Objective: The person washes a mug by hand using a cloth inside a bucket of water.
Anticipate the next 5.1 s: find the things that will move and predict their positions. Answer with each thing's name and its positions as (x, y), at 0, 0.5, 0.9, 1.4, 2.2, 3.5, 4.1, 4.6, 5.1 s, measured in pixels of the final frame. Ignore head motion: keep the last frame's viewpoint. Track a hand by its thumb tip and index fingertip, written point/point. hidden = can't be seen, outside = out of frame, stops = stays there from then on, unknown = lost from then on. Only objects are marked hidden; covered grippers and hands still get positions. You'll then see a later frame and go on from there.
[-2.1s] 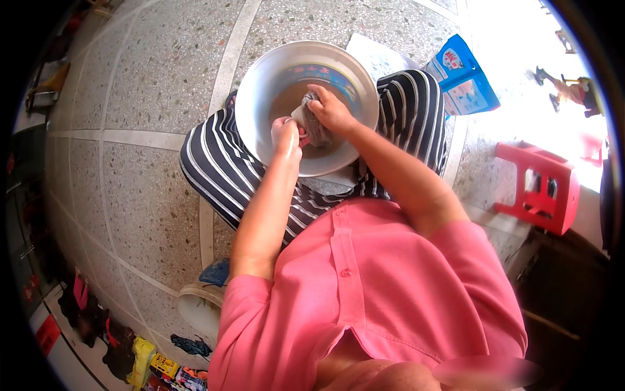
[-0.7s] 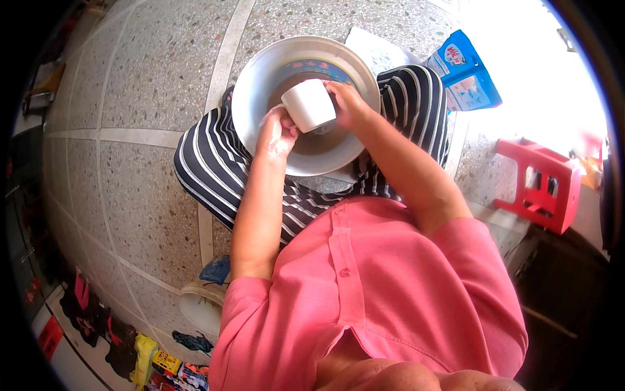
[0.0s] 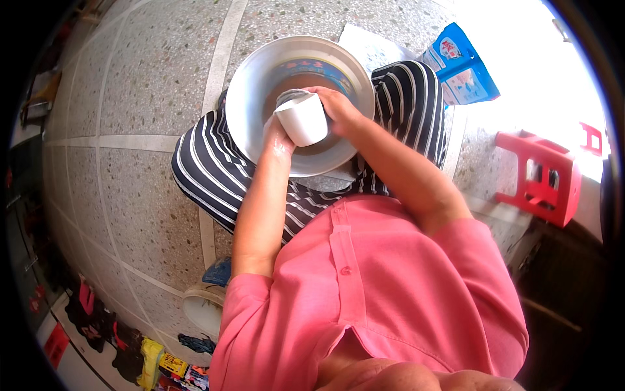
white mug with flower pattern: (302, 119) (300, 114) (292, 113) (295, 113) (295, 109) (302, 121) (296, 114) (302, 115) (314, 125)
gray dishcloth: (290, 96) (315, 97) (300, 95) (319, 123) (314, 116) (316, 110) (323, 125) (313, 93) (314, 99)
left hand: (293, 100)/(296, 96) (278, 106)/(276, 100) (288, 103)/(284, 97) (295, 105)/(290, 96) (293, 101)/(288, 95) (283, 103)/(283, 101) (310, 107)/(307, 108) (278, 101)/(278, 99) (299, 108)/(306, 104)
right hand: (313, 93)/(300, 92) (326, 92)/(314, 84) (303, 115)/(299, 102) (309, 104)/(308, 113) (315, 96)/(309, 106) (318, 119)/(321, 116) (316, 105)/(316, 112) (324, 94)/(316, 94) (322, 98)/(314, 101)

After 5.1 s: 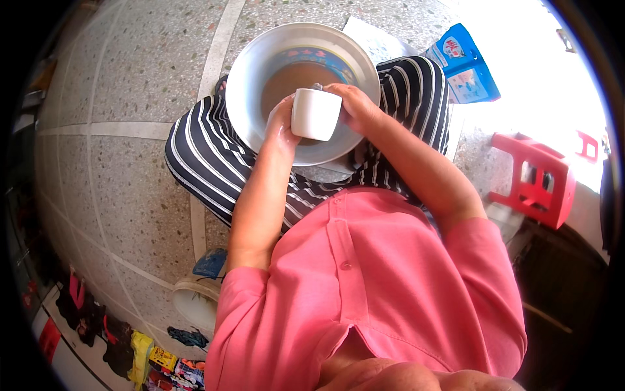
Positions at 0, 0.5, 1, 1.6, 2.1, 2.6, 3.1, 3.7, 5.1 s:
white mug with flower pattern: (315, 114) (304, 106) (311, 105) (313, 92) (313, 103) (287, 92) (294, 96) (287, 92) (314, 80)
gray dishcloth: (318, 88) (317, 92) (328, 120) (322, 119) (330, 127) (329, 106) (323, 97) (322, 101) (329, 104)
left hand: (301, 96)/(309, 93) (290, 83)/(282, 82) (314, 87)/(307, 84) (284, 86)/(282, 80) (300, 87)/(317, 85) (263, 80)/(278, 77) (268, 83)/(287, 79) (266, 82)/(284, 74) (311, 90)/(313, 97)
right hand: (326, 86)/(318, 89) (315, 100)/(320, 98) (321, 98)/(320, 110) (331, 86)/(323, 88) (336, 81)/(319, 89) (339, 81)/(332, 86) (321, 97)/(317, 89) (333, 86)/(322, 80) (329, 84)/(323, 83)

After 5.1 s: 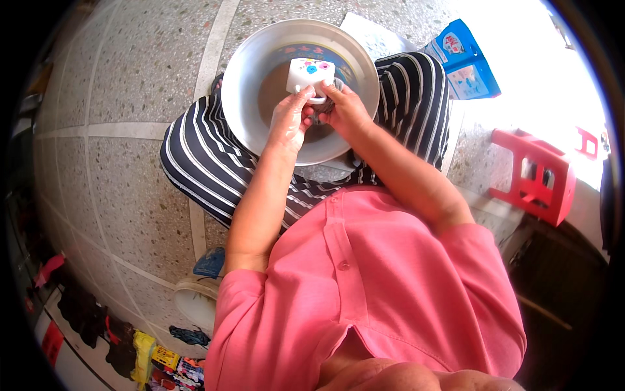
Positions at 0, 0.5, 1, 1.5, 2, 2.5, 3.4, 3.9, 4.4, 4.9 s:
white mug with flower pattern: (311, 77) (288, 81) (300, 79) (302, 87) (314, 84) (306, 81) (288, 75) (297, 75) (293, 76) (289, 76)
gray dishcloth: (326, 102) (326, 83) (310, 78) (314, 82) (332, 110) (327, 113) (308, 95) (310, 96) (312, 94) (318, 92)
left hand: (308, 88)/(310, 95) (285, 86)/(291, 99) (302, 95)/(308, 100) (304, 93)/(304, 108) (281, 83)/(279, 105) (277, 81)/(282, 91) (292, 89)/(295, 88) (299, 89)/(301, 88) (300, 89)/(300, 87) (295, 88)/(295, 88)
right hand: (326, 81)/(320, 81) (326, 81)/(333, 83) (314, 94)/(310, 90) (311, 76)/(316, 59) (329, 55)/(311, 63) (324, 65)/(317, 72) (302, 82)/(302, 83) (310, 88)/(317, 94) (317, 96)/(322, 97) (330, 87)/(333, 83)

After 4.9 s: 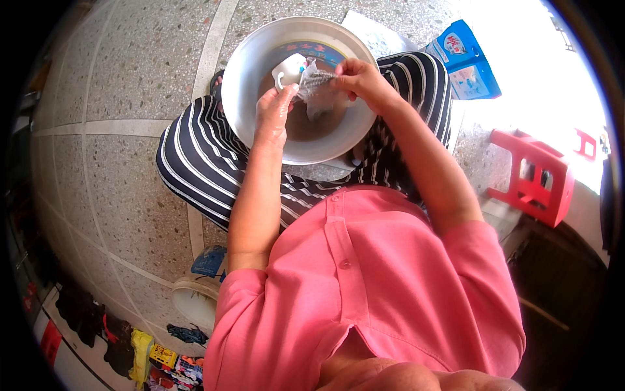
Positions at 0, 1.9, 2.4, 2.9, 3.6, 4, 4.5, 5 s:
white mug with flower pattern: (289, 73) (314, 93) (311, 89) (307, 84) (285, 95) (290, 101) (297, 99) (295, 97)
gray dishcloth: (318, 90) (302, 64) (307, 62) (312, 61) (323, 80) (297, 107) (314, 92) (322, 101)
left hand: (296, 86)/(295, 86) (298, 87)/(299, 101) (273, 85)/(289, 83) (307, 88)/(296, 96) (248, 81)/(273, 78) (250, 82)/(273, 86) (254, 77)/(276, 83) (253, 78)/(272, 83)
right hand: (331, 86)/(334, 81) (310, 63)/(310, 62) (325, 58)/(301, 66) (321, 64)/(307, 68) (328, 68)/(320, 64) (300, 104)/(301, 96) (314, 95)/(315, 90) (320, 88)/(322, 83)

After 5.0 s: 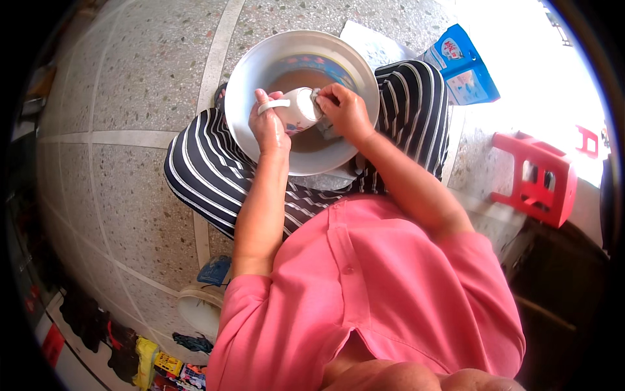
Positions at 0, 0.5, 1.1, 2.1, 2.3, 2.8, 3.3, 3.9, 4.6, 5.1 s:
gray dishcloth: (322, 112) (322, 124) (325, 124) (328, 126) (330, 126) (330, 123) (329, 126) (330, 127) (317, 103) (308, 85)
left hand: (256, 91)/(274, 96) (244, 93)/(266, 93) (249, 89)/(269, 92) (254, 87)/(272, 95) (257, 87)/(274, 95) (252, 88)/(271, 93) (254, 87)/(271, 97) (255, 88)/(273, 97) (267, 89)/(278, 96) (270, 89)/(287, 94)
right hand: (320, 100)/(323, 95) (316, 106)/(316, 113) (320, 103)/(322, 104) (322, 104)/(320, 108) (323, 106)/(321, 107) (327, 101)/(321, 104) (322, 102)/(321, 107) (325, 106)/(321, 108) (318, 120)/(311, 111) (306, 88)/(303, 85)

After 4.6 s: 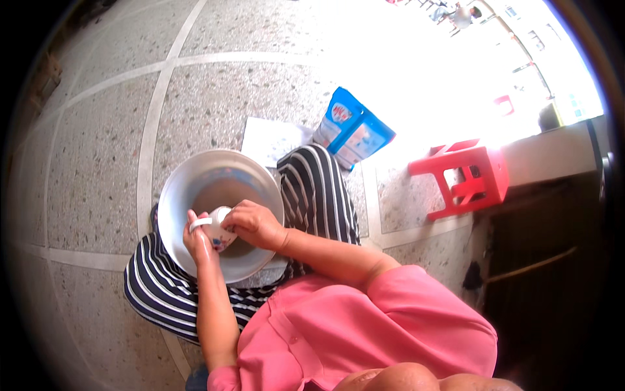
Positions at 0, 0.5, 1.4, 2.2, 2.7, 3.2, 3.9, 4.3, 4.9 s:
white mug with flower pattern: (221, 228) (223, 232) (215, 217) (212, 215) (220, 220) (215, 223) (231, 232) (226, 213) (213, 207)
gray dishcloth: (231, 215) (219, 201) (235, 200) (233, 243) (227, 215) (226, 209) (223, 201) (243, 244) (226, 245)
left hand: (188, 211)/(200, 214) (190, 212)/(205, 212) (190, 207)/(194, 207) (177, 215)/(191, 210) (197, 217)/(201, 211) (198, 213)/(210, 198) (215, 213)/(225, 207) (200, 211)/(203, 203) (193, 199)/(193, 191)
right hand: (235, 230)/(226, 225) (218, 204)/(215, 202) (239, 187)/(233, 179) (226, 219)/(215, 218) (219, 189)/(209, 181) (207, 216)/(198, 206) (227, 197)/(211, 206) (236, 204)/(222, 206) (231, 246)/(227, 242)

